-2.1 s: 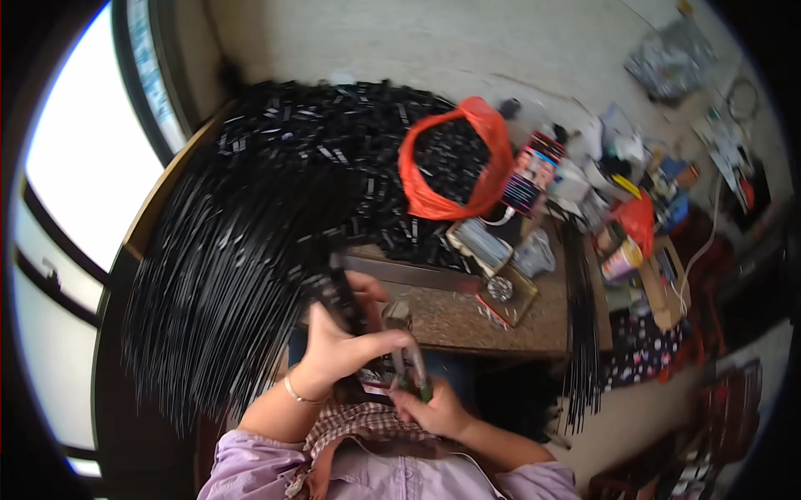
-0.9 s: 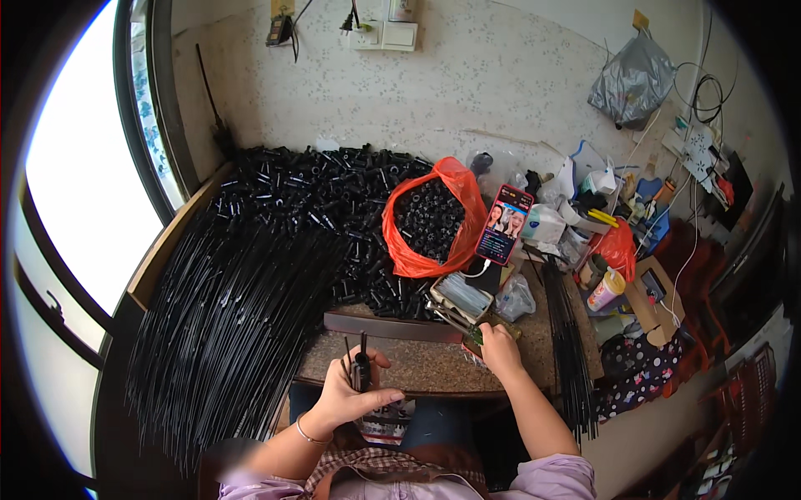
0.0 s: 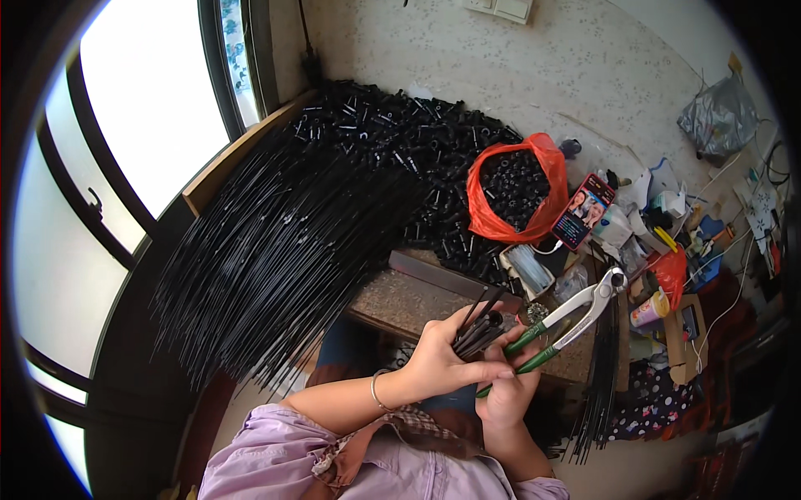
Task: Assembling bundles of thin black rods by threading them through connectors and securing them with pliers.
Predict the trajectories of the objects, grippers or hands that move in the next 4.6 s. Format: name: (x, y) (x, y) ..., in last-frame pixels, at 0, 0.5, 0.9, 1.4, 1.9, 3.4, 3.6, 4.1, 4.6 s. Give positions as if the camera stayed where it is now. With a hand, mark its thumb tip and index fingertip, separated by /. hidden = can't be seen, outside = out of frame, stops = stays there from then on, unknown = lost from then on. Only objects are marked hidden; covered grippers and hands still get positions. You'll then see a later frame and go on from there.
green-handled pliers: (563, 325) (541, 390) (443, 352) (405, 383) (407, 379) (520, 339) stops
bundle of thin black rods: (476, 334) (452, 336) (335, 294) (370, 313) (359, 309) (527, 370) (512, 372) (517, 320) (565, 267)
left hand: (517, 379)/(506, 308) (492, 379)/(468, 297) (380, 368)/(395, 286) (416, 361)/(406, 334) (416, 366)/(396, 328) (398, 345)/(416, 347) (425, 376)/(439, 392) (530, 320)/(521, 311) (568, 224)/(560, 217)
right hand: (502, 363)/(519, 350) (466, 368)/(493, 366) (458, 407)/(452, 395) (439, 432)/(422, 404) (430, 414)/(427, 393) (694, 399)/(688, 362) (652, 386)/(627, 361) (546, 313)/(546, 306) (596, 262)/(593, 258)

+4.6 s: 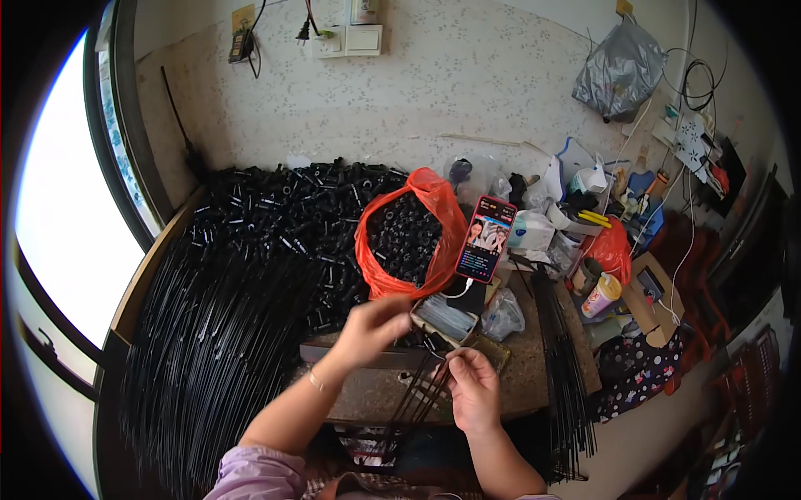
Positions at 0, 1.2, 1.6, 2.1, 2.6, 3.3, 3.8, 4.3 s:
bundle of thin black rods: (419, 394) (375, 448) outside outside outside outside (341, 489) outside
round black plastic connector: hidden (397, 391) (299, 499) (292, 497) (320, 491) (327, 483) (348, 477) outside
left hand: (420, 332)/(418, 315) (383, 404)/(394, 392) (295, 497)/(303, 496) (289, 499)/(299, 496) outside/(319, 495) outside/(321, 491) outside/(361, 483) outside
right hand: (464, 374)/(460, 368) (420, 439)/(414, 430) outside outside outside/(327, 479) outside/(343, 483) (365, 497)/(377, 480) outside

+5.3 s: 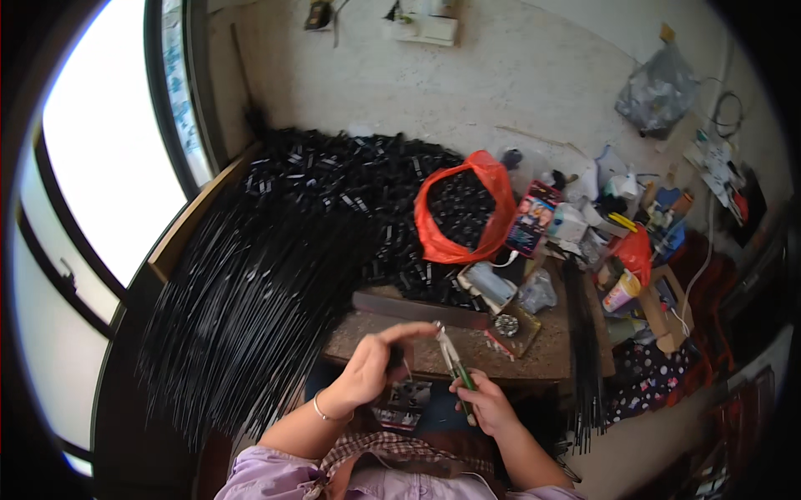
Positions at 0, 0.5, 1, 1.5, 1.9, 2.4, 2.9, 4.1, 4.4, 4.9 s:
green-handled pliers: (456, 365) (434, 384) (423, 397) (408, 396) (410, 423) (399, 417) (420, 396) (535, 297) (517, 330) (523, 361)
bundle of thin black rods: (396, 366) (356, 368) (374, 360) (353, 368) (336, 383) (335, 375) (388, 352) (434, 347) (438, 370) (417, 394)
round black plastic connector: (396, 354) (360, 355) (372, 348) (351, 354) (337, 372) (335, 364) (386, 342) (434, 340) (440, 362) (417, 384)
left hand: (398, 352)/(439, 346) (361, 345)/(396, 335) (402, 351)/(413, 338) (408, 391)/(393, 342) (382, 425)/(370, 354) (383, 405)/(374, 357) (427, 359)/(420, 342) (477, 361)/(472, 332) (484, 389)/(473, 341) (464, 414)/(444, 357)
right hand: (470, 406)/(469, 393) (474, 438)/(475, 426) (441, 445)/(434, 420) (426, 440)/(430, 416) (408, 457)/(408, 437) (397, 455)/(387, 435) (414, 430)/(414, 431) (519, 325)/(528, 319) (469, 371)/(481, 359) (442, 406)/(465, 389)

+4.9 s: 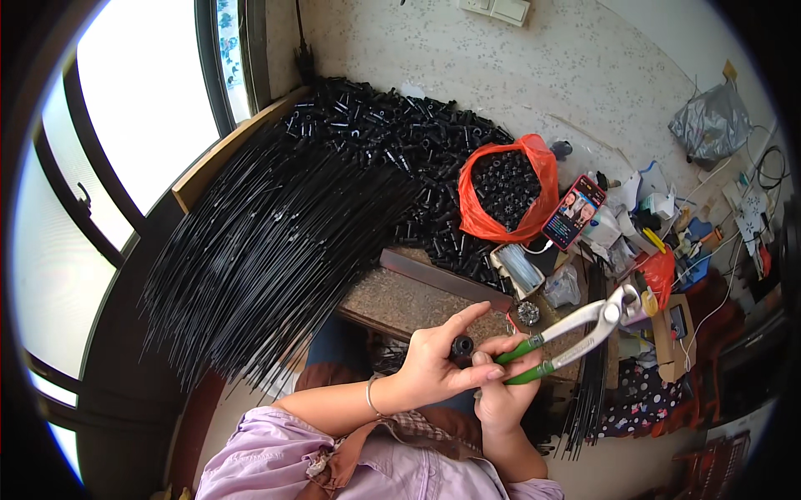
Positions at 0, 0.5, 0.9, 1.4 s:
green-handled pliers: (569, 337) (493, 339) (437, 381) (431, 371)
bundle of thin black rods: (459, 356) (384, 322) (386, 323) (376, 318)
round black plastic connector: (462, 345) (388, 311) (389, 312) (376, 307)
left hand: (509, 385)/(494, 319) (434, 372)/(441, 281) (439, 349)/(434, 315) (432, 339)/(424, 309)
right hand: (486, 373)/(513, 358) (477, 398)/(472, 390) (452, 426)/(433, 401) (438, 410)/(436, 382)

